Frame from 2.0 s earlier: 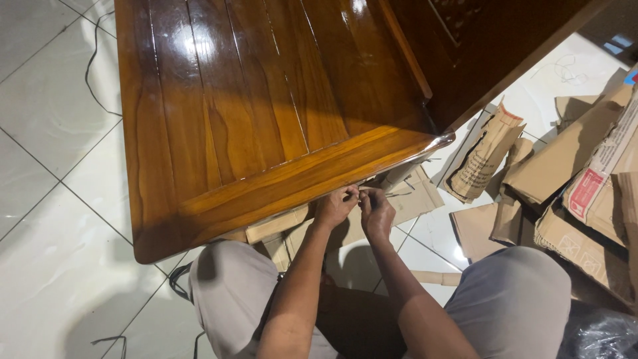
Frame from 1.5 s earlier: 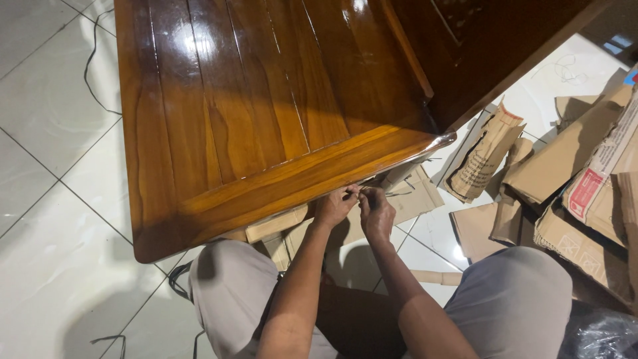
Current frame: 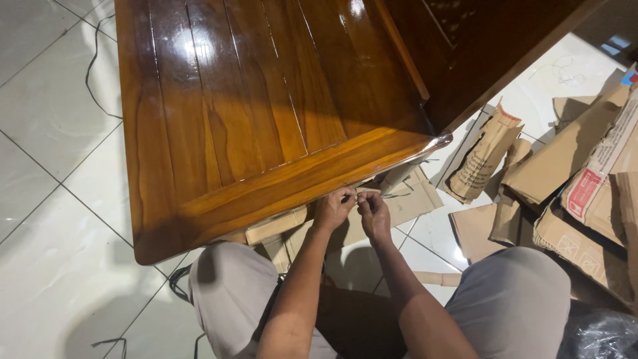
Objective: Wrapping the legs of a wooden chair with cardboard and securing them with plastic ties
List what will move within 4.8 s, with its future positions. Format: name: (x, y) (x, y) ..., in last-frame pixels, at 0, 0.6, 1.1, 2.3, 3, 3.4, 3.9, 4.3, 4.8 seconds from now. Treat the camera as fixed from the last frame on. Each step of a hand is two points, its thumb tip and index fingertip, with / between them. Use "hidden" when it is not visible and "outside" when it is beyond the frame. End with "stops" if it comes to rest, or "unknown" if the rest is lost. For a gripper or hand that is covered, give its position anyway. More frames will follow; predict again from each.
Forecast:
short black plastic tie: (356, 197) (355, 198) (356, 198) (356, 203) (338, 244) hidden hidden hidden hidden
left hand: (355, 199)/(354, 195) (355, 198)/(355, 195) (355, 198)/(357, 195) (350, 195)/(350, 192) (321, 194)/(328, 190) (286, 225)/(289, 217) (237, 266)/(239, 256) (251, 309)/(246, 299) (240, 315)/(240, 309)
right hand: (362, 198)/(360, 198) (359, 201)/(358, 200) (359, 200)/(359, 198) (360, 212)/(357, 214) (338, 244)/(339, 248) (327, 256)/(330, 252) (295, 272)/(295, 267) (286, 294)/(289, 288) (242, 307)/(243, 297)

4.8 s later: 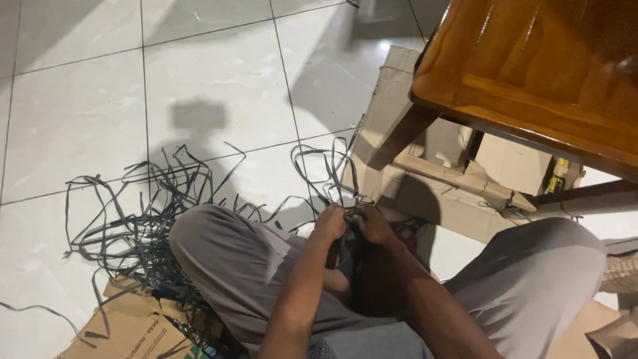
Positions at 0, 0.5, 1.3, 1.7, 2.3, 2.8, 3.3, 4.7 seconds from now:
black plastic tie strip: hidden (283, 199) (383, 193) (398, 198) (471, 215) (475, 208) (474, 216) (470, 187)
left hand: (342, 221)/(342, 217) (315, 213)/(298, 197) (377, 212)/(382, 212) (385, 223)/(381, 224) (450, 204)/(457, 197) (461, 187)/(469, 175) (467, 190)/(471, 182) (473, 190)/(471, 180)
right hand: (355, 216)/(355, 210) (354, 216)/(354, 209) (401, 178)/(387, 182) (404, 191)/(413, 197) (476, 234)/(472, 234) (471, 228)/(465, 229) (477, 238)/(472, 237) (478, 185)/(458, 184)

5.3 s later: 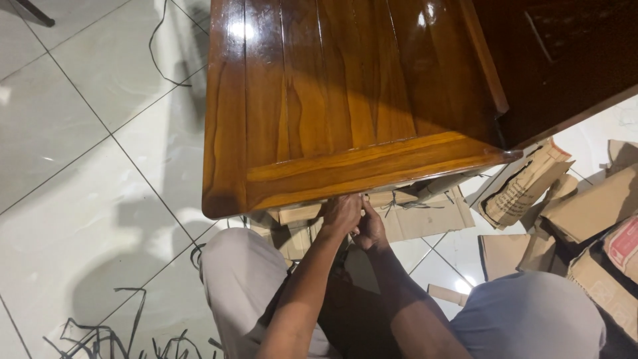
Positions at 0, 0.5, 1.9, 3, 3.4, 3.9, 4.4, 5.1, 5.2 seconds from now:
black plastic tie strip: (361, 204) (362, 205) (360, 210) (361, 215) (364, 220) (362, 204) (361, 196) (361, 203) (360, 204)
right hand: (365, 194)/(356, 205) (367, 192)/(359, 203) (361, 218)/(356, 220) (374, 226)/(366, 230) (382, 231)/(373, 236) (382, 190)/(378, 198) (384, 174)/(379, 173) (359, 211)/(360, 204) (359, 211)/(355, 209)

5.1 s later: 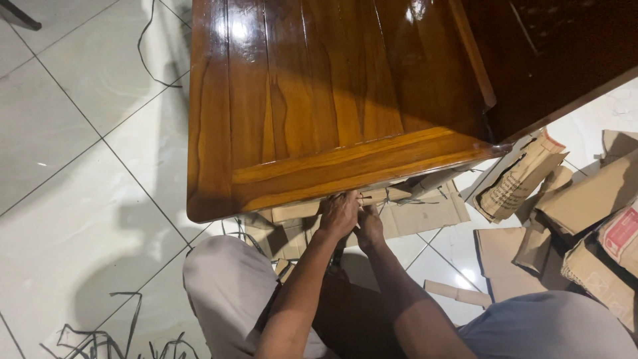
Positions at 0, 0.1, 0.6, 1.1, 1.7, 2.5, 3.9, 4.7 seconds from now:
left hand: (352, 200)/(355, 194) (355, 199)/(357, 195) (355, 201)/(357, 195) (355, 199)/(352, 203) (358, 197)/(356, 200) (358, 205)/(354, 205) (351, 213)/(348, 205) (346, 214)/(348, 217)
right hand: (360, 208)/(360, 201) (360, 208)/(355, 205) (355, 210)/(352, 209) (359, 209)/(357, 213) (364, 216)/(360, 220) (361, 216)/(359, 223) (362, 201)/(360, 206) (356, 212)/(359, 211)

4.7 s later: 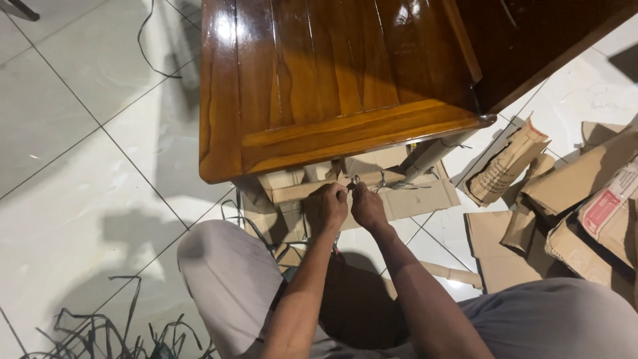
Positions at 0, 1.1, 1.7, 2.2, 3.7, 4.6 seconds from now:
left hand: (344, 193)/(346, 196) (349, 192)/(350, 193) (351, 185)/(346, 182) (349, 187)/(348, 184) (344, 183)/(341, 185) (351, 180)/(349, 183)

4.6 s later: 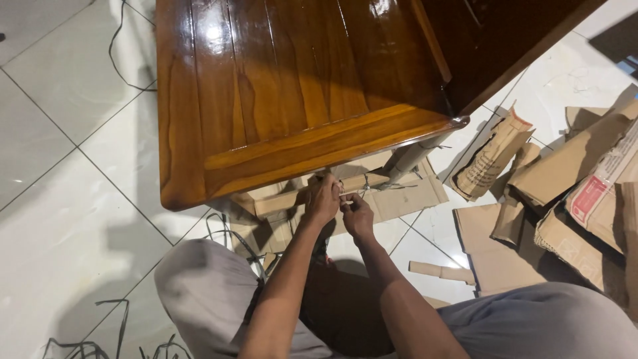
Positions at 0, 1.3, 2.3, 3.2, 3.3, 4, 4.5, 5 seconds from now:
right hand: (344, 204)/(340, 201) (340, 206)/(339, 203) (341, 199)/(345, 194) (343, 197)/(343, 196) (344, 197)/(342, 196) (348, 191)/(352, 192) (344, 193)/(344, 192) (344, 193)/(343, 192)

